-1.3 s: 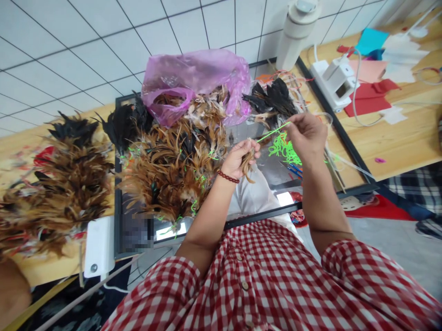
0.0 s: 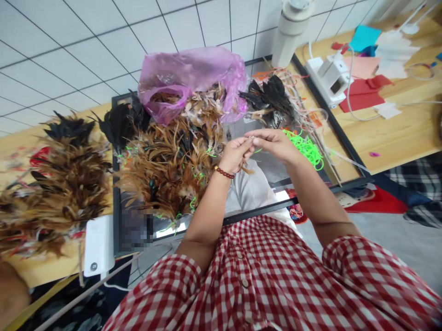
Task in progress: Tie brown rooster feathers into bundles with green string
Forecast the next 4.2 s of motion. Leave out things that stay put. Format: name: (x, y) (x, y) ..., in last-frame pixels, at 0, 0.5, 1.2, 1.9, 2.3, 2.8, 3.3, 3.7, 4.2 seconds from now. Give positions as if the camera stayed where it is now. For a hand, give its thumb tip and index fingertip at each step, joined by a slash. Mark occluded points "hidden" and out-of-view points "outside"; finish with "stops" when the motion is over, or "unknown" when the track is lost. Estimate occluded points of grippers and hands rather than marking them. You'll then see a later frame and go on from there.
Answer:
small bundle of brown feathers: (245, 163) (245, 165) hidden hidden hidden (252, 161) (250, 155) (250, 152) (256, 153)
piece of green string: (251, 141) (265, 148) (264, 149) (264, 150) (254, 148) (261, 141) (255, 139) (251, 138) (255, 135)
left hand: (261, 135)/(251, 148) (267, 141)/(260, 150) (256, 156)/(257, 163) (268, 157)/(262, 164) (251, 143)/(252, 148) (263, 133)/(260, 146) (256, 130)/(254, 137) (251, 129)/(253, 139) (261, 136)/(259, 143)
right hand: (250, 143)/(245, 139) (251, 135)/(258, 141) (256, 148)/(254, 152) (258, 143)/(258, 147) (252, 160)/(257, 159) (256, 136)/(264, 142) (252, 143)/(258, 143) (253, 139)/(259, 142) (255, 134)/(258, 137)

